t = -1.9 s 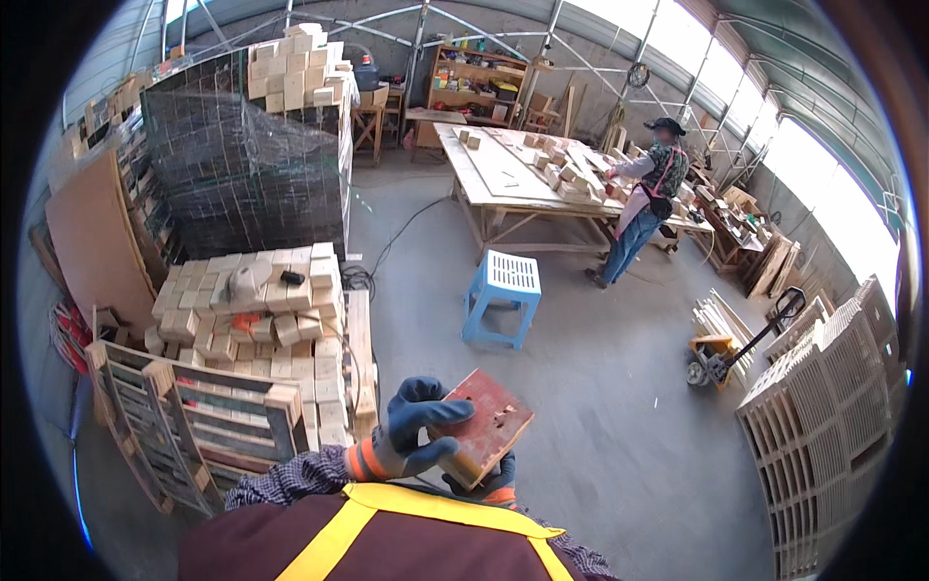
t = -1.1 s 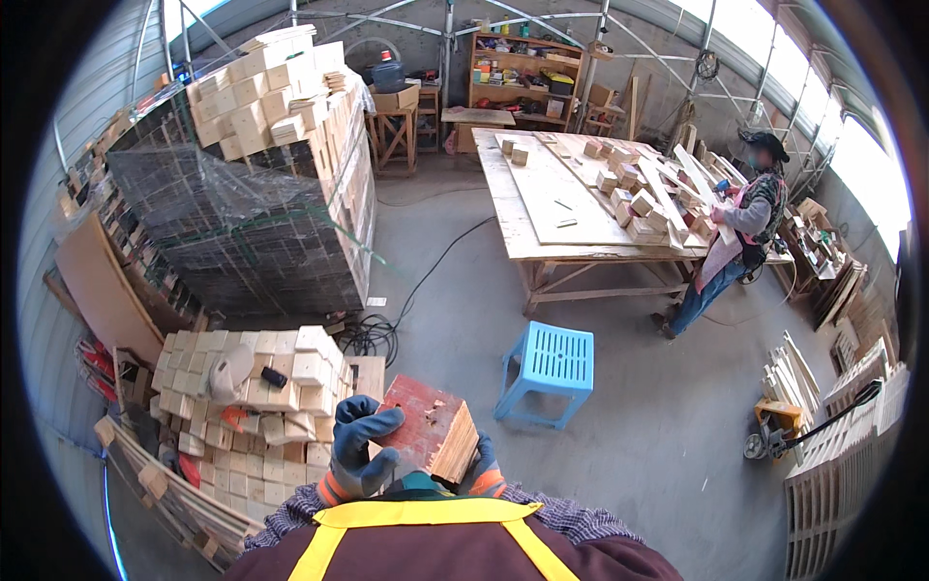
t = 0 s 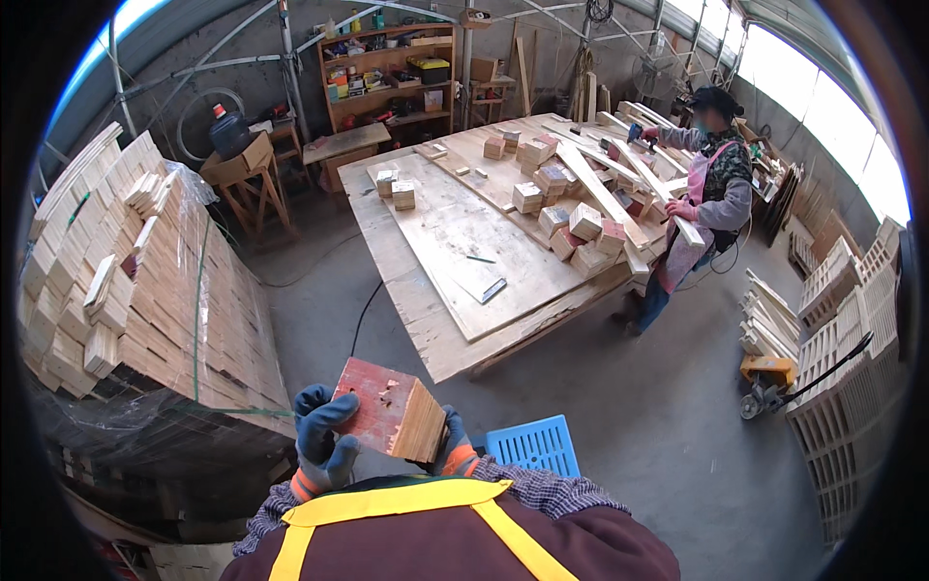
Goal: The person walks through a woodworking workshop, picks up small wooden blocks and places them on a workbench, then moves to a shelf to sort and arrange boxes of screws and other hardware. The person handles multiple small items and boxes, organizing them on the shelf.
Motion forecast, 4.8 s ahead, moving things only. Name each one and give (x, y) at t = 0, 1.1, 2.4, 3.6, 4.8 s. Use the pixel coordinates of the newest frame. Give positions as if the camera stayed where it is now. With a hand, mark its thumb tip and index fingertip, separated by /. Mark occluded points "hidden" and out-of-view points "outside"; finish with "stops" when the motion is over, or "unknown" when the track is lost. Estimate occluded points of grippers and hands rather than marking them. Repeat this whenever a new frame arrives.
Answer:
red-faced plywood block with a hole: (386, 408) (416, 254) (415, 199) (417, 213) (417, 213)
black-faced plywood block: hidden (426, 295) (445, 214) (439, 221) (439, 221)
red-topped plywood block: hidden (431, 284) (466, 198) (460, 216) (462, 187)
left hand: (360, 440)/(348, 409) (395, 241)/(401, 223) (395, 213)/(406, 195) (392, 250)/(391, 236) (418, 208)/(427, 192)
right hand: (450, 406)/(417, 415) (457, 314)/(433, 315) (486, 222)/(491, 220) (465, 240)/(463, 215) (485, 194)/(481, 196)

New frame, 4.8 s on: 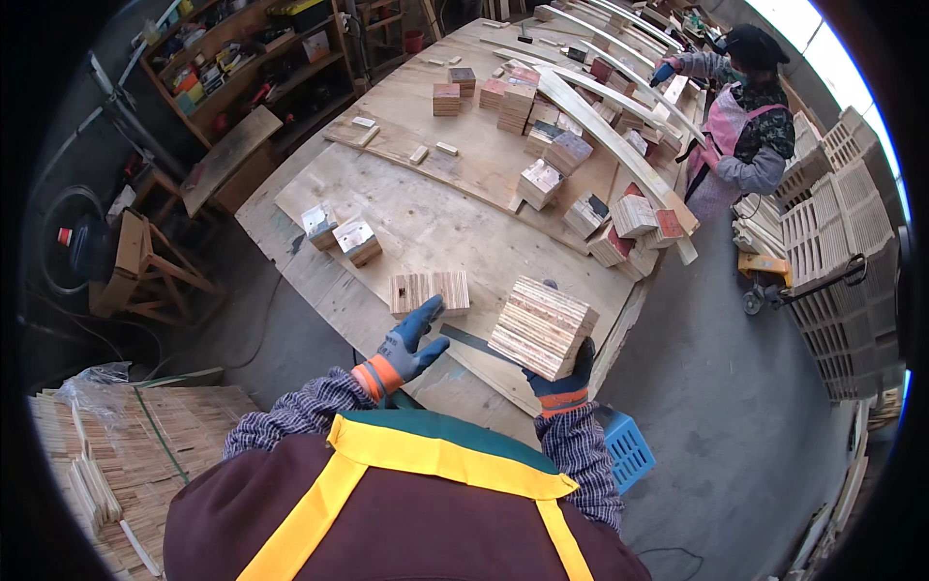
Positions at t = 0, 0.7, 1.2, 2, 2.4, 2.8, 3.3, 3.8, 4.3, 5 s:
red-faced plywood block with a hole: (411, 293) (405, 293) (427, 251) (489, 239) (509, 229) stops
black-faced plywood block: (450, 292) (450, 292) (450, 292) (450, 292) (444, 292) (463, 279) (485, 257) (486, 260) (476, 301) (459, 245)
red-topped plywood block: (541, 328) (309, 277) (319, 289) (326, 282) stops
left hand: (446, 344)/(438, 297) (328, 304)/(297, 284) (337, 320)/(306, 292) (323, 331)/(294, 308) (339, 334)/(316, 308) (349, 328)/(328, 298) (369, 324)/(352, 289) (366, 324)/(349, 291) (355, 326)/(338, 292) (330, 321)/(311, 295)
right hand: (588, 337)/(549, 297) (416, 322)/(412, 270) (430, 244)/(450, 231) (488, 230)/(522, 224) (442, 306)/(472, 270) (501, 279)/(463, 277) (503, 255)/(448, 235) (501, 262)/(449, 245) (503, 291)/(477, 291) (449, 251)/(463, 212)

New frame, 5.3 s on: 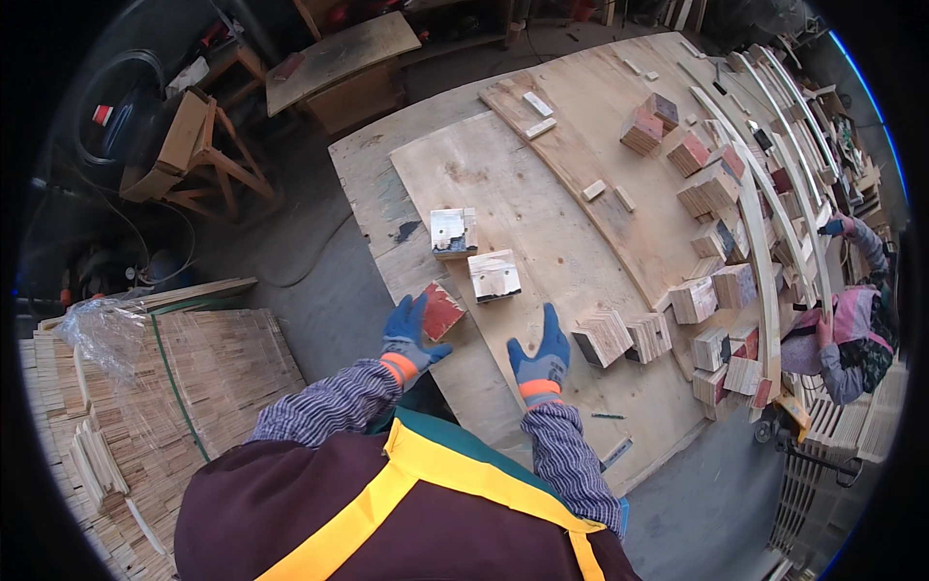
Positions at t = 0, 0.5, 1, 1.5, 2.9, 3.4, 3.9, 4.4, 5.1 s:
red-topped plywood block: (438, 311) (401, 295) (403, 234) (417, 265) (592, 149) stops
white-topped block with dark patches: (453, 232) (453, 232) (453, 232) (465, 270) (629, 169) stops
white-topped plywood block: (495, 276) (495, 277) (514, 240) (509, 278) (636, 212) stops
left hand: (446, 348)/(422, 297) (407, 318)/(376, 275) (416, 257)/(386, 211) (424, 291)/(400, 243) (571, 176)/(574, 140) (408, 336)/(418, 329) (289, 281)/(289, 266) (304, 312)/(305, 304) (320, 311)/(325, 306)
right hand: (512, 344)/(548, 306) (484, 298)/(523, 257) (501, 256)/(545, 223) (496, 296)/(539, 261) (621, 226)/(662, 228) (498, 372)/(514, 349) (508, 438)/(514, 429) (464, 397)/(472, 383) (425, 366)/(430, 349)

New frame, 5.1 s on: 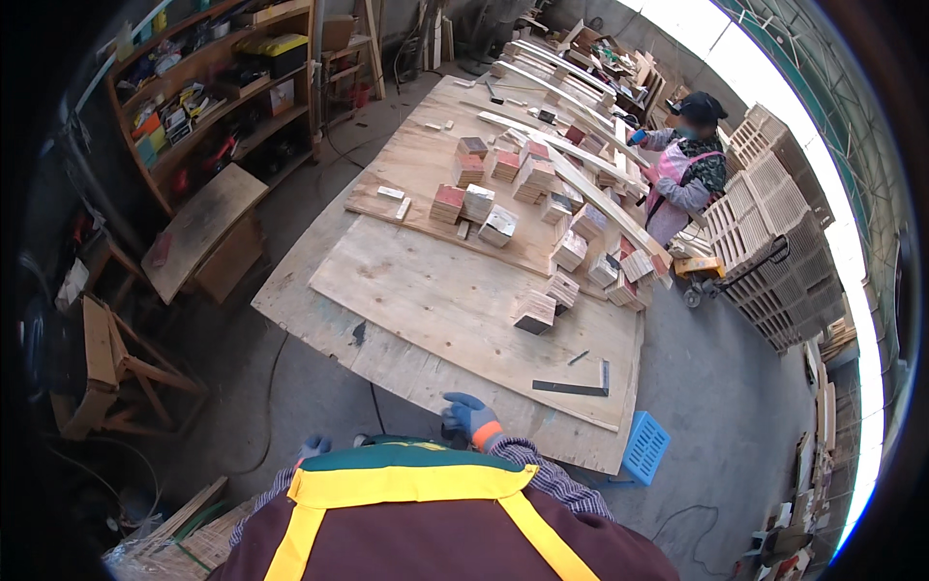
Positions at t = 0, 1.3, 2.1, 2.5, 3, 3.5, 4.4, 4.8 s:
left hand: (328, 443)/(326, 439) (521, 355)/(529, 357) (640, 424)/(638, 418) (649, 430)/(648, 419) (657, 439)/(658, 426) (655, 438)/(661, 427) (661, 416)/(660, 410) (669, 430)/(665, 409)
right hand: (448, 409)/(440, 398) (539, 383)/(523, 367) (661, 393)/(639, 407) (686, 429)/(671, 450) (679, 447)/(666, 463) (689, 443)/(674, 451) (662, 461)/(656, 457) (651, 454)/(645, 455)

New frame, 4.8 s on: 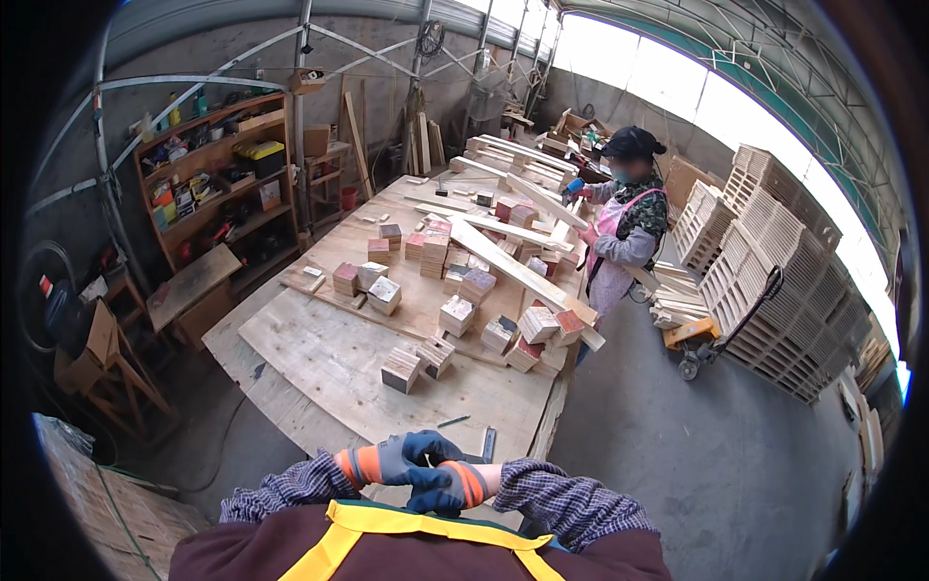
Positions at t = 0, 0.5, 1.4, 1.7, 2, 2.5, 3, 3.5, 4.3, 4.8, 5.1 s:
blue and grey work glove with orange cuff: (446, 487) (433, 492) (425, 435) (423, 441) (425, 444) (371, 411) (357, 403) (356, 356) stops
left hand: (442, 480)/(456, 459) (429, 480)/(424, 467) (402, 422)/(409, 414) (398, 424)/(401, 419) (398, 427)/(400, 422) (349, 398)/(355, 398) (333, 388)/(332, 391) (282, 424)/(299, 417) (148, 343)/(150, 339) (149, 392)/(149, 399) (141, 376)/(141, 384)
right hand: (431, 511)/(419, 509) (417, 497)/(396, 491) (447, 429)/(426, 426) (446, 432)/(425, 433) (454, 436)/(431, 436) (514, 429)/(491, 428) (475, 479)/(458, 484) (298, 435)/(293, 427) (183, 347)/(193, 345) (220, 332)/(234, 329) (232, 307)/(242, 305)

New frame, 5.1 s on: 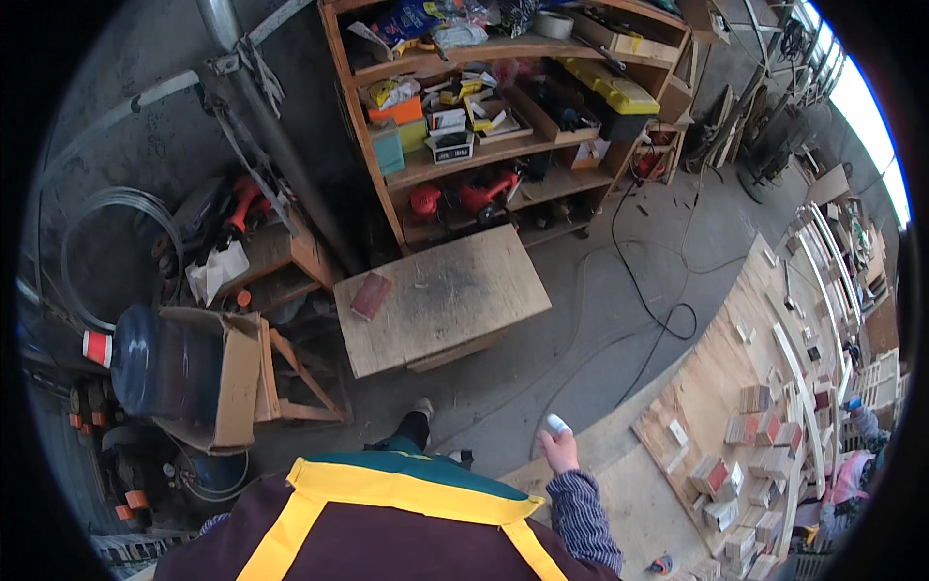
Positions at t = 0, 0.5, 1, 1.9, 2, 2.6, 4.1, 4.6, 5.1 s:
left hand: (327, 458)/(323, 462) (383, 386)/(380, 393) (462, 415)/(462, 424) (620, 373)/(624, 373) (621, 372)/(626, 372) (609, 364)/(613, 367) stops
right hand: (541, 435)/(552, 421) (586, 391)/(590, 388) (593, 216)/(594, 213) (485, 84)/(487, 74) (486, 88)/(487, 76) (488, 75)/(488, 69) (436, 106)/(425, 102) (437, 108)/(412, 103) (439, 100)/(432, 97)

